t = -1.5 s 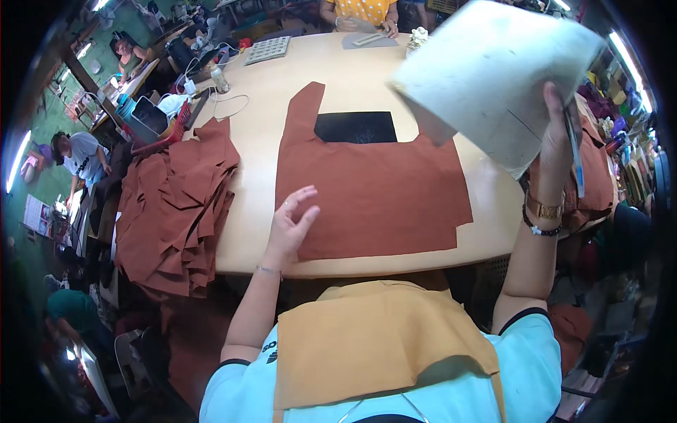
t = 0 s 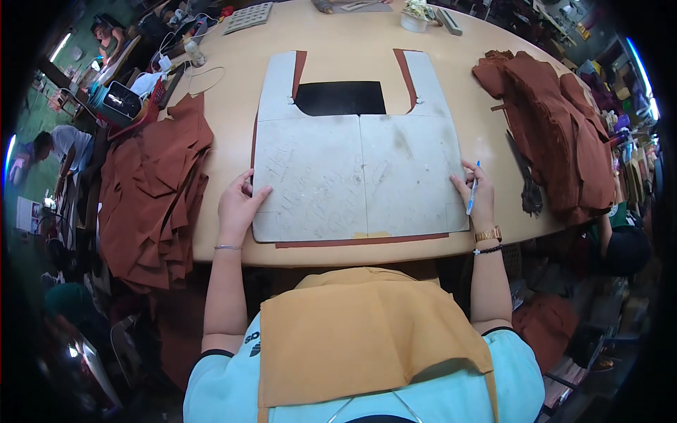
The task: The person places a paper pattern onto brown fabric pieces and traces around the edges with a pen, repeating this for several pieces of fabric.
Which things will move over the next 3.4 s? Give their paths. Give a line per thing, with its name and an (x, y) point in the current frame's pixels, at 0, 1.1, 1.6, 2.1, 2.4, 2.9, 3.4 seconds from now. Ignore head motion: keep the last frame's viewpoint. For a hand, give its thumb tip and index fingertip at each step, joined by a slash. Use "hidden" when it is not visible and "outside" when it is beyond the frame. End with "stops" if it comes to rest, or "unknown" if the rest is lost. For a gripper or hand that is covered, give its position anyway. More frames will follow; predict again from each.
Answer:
blue ballpoint pen: (473, 190) (481, 190) (487, 187) (478, 189) (496, 195) (453, 150) (393, 116)
left hand: (268, 186)/(251, 170) (262, 183)/(253, 169) (265, 181)/(256, 166) (255, 182)/(247, 167) (280, 158)/(272, 140) (343, 141)/(341, 116) (343, 143)/(339, 119)
right hand: (452, 175)/(462, 160) (460, 173)/(467, 163) (465, 173)/(470, 165) (459, 173)/(465, 164) (480, 159)/(471, 157) (428, 136)/(426, 130) (370, 112)/(372, 112)

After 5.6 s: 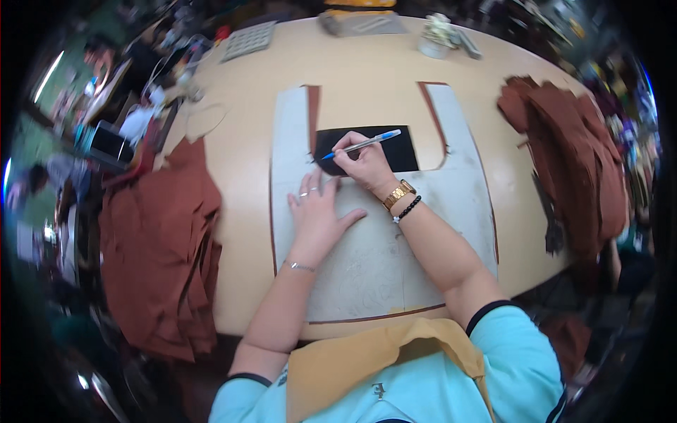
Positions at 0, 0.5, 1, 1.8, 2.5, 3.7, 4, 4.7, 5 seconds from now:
pale grey paper pattern: (383, 233) (383, 233) (383, 233) (383, 233) (383, 233) (500, 170) (561, 162) (544, 161) (544, 161)
blue ballpoint pen: (362, 145) (478, 157) (476, 157) (478, 156) (487, 156) (591, 251) (595, 227) (484, 195) (482, 195)
brown fabric piece: (383, 235) (383, 235) (383, 235) (383, 235) (383, 235) (383, 235) (383, 235) outside outside
left hand: (363, 211)/(335, 174) (358, 212)/(332, 178) (358, 212)/(330, 177) (355, 211)/(330, 177) (357, 208)/(332, 169) (298, 204)/(257, 191) (300, 202)/(277, 193) (90, 390)/(76, 366) (88, 402)/(83, 395)
right hand: (338, 150)/(341, 150) (459, 150)/(459, 152) (455, 150)/(457, 152) (458, 149)/(459, 151) (468, 145)/(465, 143) (586, 212)/(588, 202) (595, 206)/(608, 210) (467, 192)/(467, 175) (465, 192)/(465, 175)

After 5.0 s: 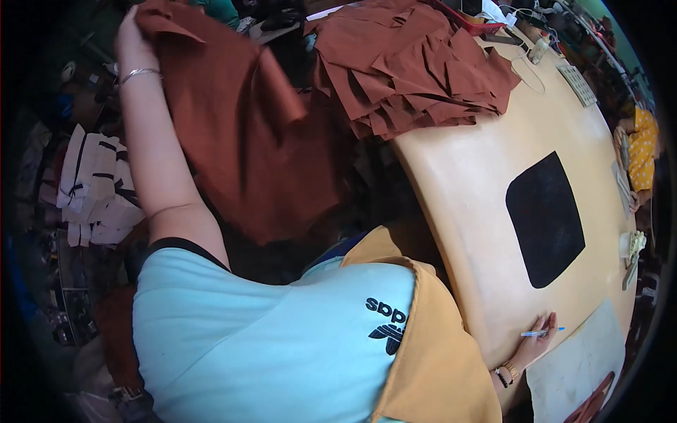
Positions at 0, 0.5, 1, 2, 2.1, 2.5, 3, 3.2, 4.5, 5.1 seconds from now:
blue ballpoint pen: (543, 332) (542, 332) (542, 334) (536, 333) (535, 333) (539, 304) (518, 308) (522, 313) hidden (552, 331)
brown fabric piece: (233, 111) (219, 55) (363, 167) stops
brown fabric piece: hidden hidden hidden (400, 52) (403, 48) (467, 77) (482, 204) (493, 247) (654, 200) (569, 236)
left hand: (194, 12)/(196, 8) (163, 20)/(162, 17) (224, 159)/(193, 156) (374, 70)/(382, 55) (383, 57)/(386, 49) (520, 144)/(524, 144) (506, 252)/(514, 253) (518, 241)/(526, 241) unknown
right hand: (543, 316)/(553, 311) (543, 317)/(552, 312) (544, 319)/(553, 314) (538, 321)/(548, 316) (538, 320)/(548, 316) (531, 283)/(555, 277) (518, 292)/(526, 286) (519, 296)/(531, 289) unknown

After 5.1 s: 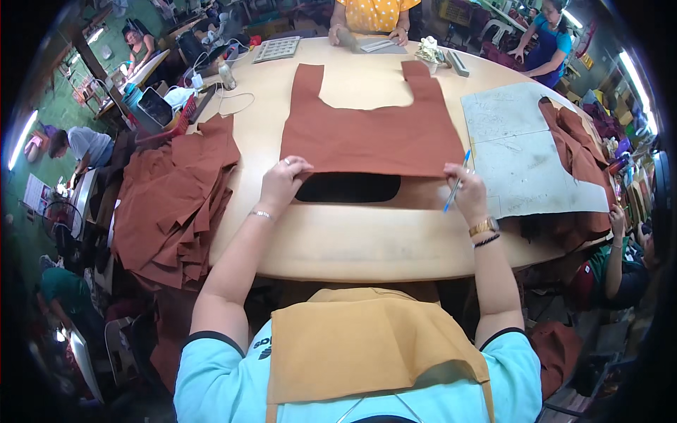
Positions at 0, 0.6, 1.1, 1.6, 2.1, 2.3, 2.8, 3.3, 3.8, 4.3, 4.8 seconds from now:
pale grey paper pattern: (515, 153) (515, 153) (515, 153) (515, 153) (515, 153) (513, 144) (411, 110) (368, 201) stops
blue ballpoint pen: (457, 181) (460, 256) (387, 190) (388, 186) (484, 207) (515, 215) (578, 157) (487, 222) (475, 226) stops
brown fabric piece: (372, 137) (365, 203) stops
left hand: (308, 169)/(309, 166) (301, 252)/(296, 242) (342, 235)/(325, 197) unknown
right hand: (450, 173)/(448, 166) (440, 251)/(447, 238) (371, 197)/(374, 180) (373, 194)/(377, 175) (520, 215)/(524, 217) (516, 185)/(519, 182) (532, 89)/(516, 65) (463, 212)/(469, 200) (455, 218)/(465, 205) stops

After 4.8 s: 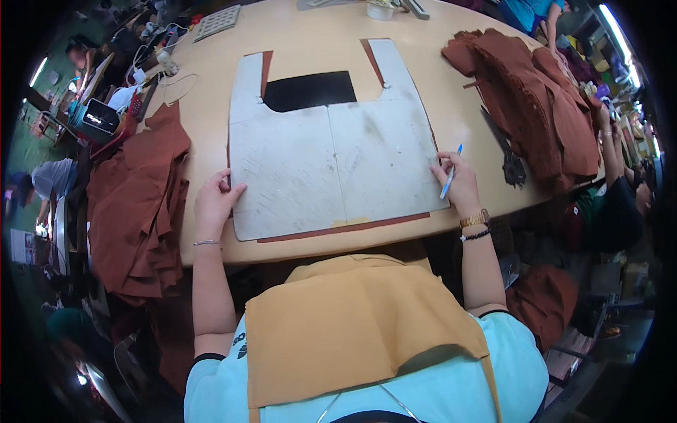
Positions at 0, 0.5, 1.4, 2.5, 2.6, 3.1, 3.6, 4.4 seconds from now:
blue ballpoint pen: (452, 171) (463, 175) (471, 178) (404, 122) (393, 115) (361, 109) (361, 104) (289, 99)
left hand: (242, 185)/(229, 169) (233, 180)/(227, 165) (241, 178)/(234, 164) (319, 130)/(314, 108) (319, 133)/(314, 110) (317, 139)/(309, 120) (304, 149)/(289, 124) (302, 154)/(282, 124)
right hand: (434, 165)/(439, 155) (439, 165)/(443, 155) (447, 165)/(449, 155) (382, 120)/(380, 113) (371, 113)/(370, 109) (340, 109)/(343, 111) (338, 102)/(338, 101) (272, 105)/(274, 104)

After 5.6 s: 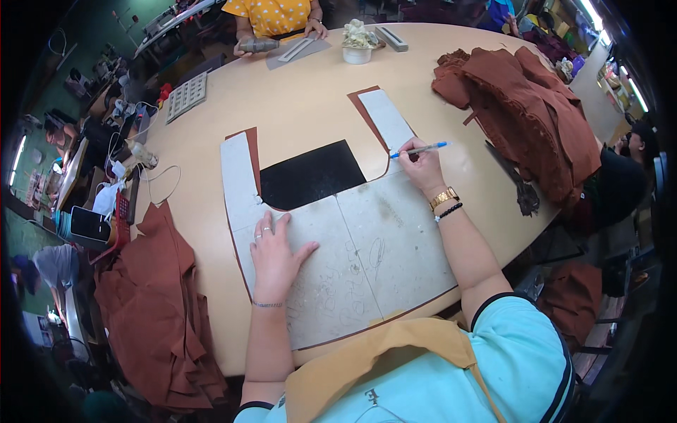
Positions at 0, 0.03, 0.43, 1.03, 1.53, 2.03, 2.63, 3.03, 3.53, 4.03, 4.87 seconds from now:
pale grey paper pattern: (349, 249) (349, 249) (349, 249) (356, 244) (504, 110) (497, 131) stops
blue ballpoint pen: (419, 149) (419, 149) (453, 186) (481, 210) (573, 200) (478, 198) (296, 164) (289, 170) (292, 166) (454, 170) (485, 196)
left hand: (313, 243)/(285, 214) (313, 243)/(285, 214) (305, 242)/(279, 213) (283, 268)/(248, 248) (271, 259)/(231, 251) (268, 246)/(238, 235) (290, 214)/(255, 191) (291, 216)/(256, 193) (291, 217)/(256, 193) (282, 214)/(248, 195) (274, 256)/(270, 252)
right hand: (400, 149)/(403, 151) (400, 149)/(403, 151) (439, 166)/(434, 170) (450, 209)/(447, 198) (561, 168)/(562, 157) (473, 179)/(457, 167) (275, 179)/(279, 178) (270, 185)/(274, 183) (273, 179)/(277, 178) (429, 164)/(425, 162) (471, 177)/(458, 175)

